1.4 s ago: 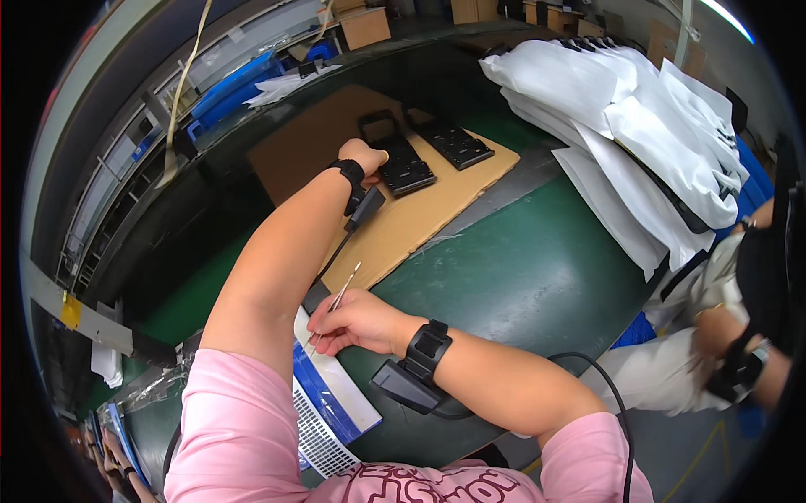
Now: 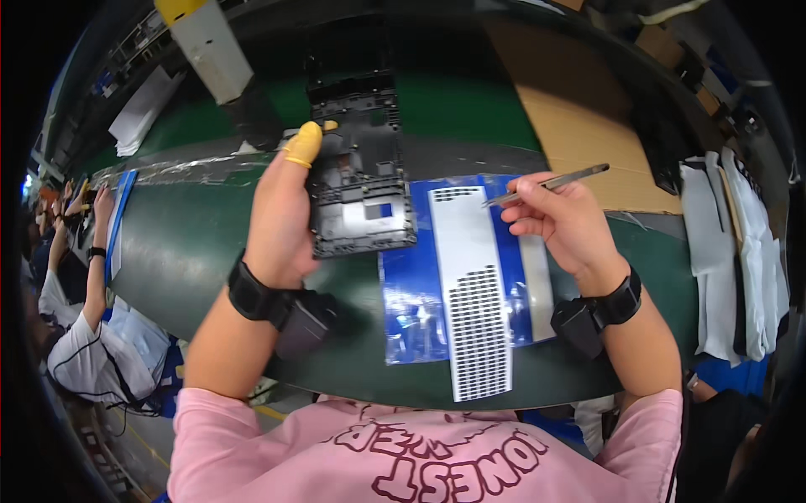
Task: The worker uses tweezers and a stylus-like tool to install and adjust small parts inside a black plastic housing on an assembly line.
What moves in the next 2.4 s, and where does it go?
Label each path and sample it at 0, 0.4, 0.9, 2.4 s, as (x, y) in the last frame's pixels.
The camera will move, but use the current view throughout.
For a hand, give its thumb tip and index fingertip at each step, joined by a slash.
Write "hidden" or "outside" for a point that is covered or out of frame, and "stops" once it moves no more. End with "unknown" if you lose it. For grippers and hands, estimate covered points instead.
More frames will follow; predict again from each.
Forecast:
black plastic housing: (358, 153) (357, 169) (317, 166) (398, 207)
metal tweezers: (547, 185) (530, 170) (519, 177) (483, 237)
left hand: (321, 131)/(351, 131) (321, 157)/(335, 141) (263, 165)/(293, 144) (352, 198)/(375, 173)
right hand: (530, 183)/(519, 185) (505, 170)/(506, 170) (489, 182)/(496, 177) (445, 247)/(454, 223)

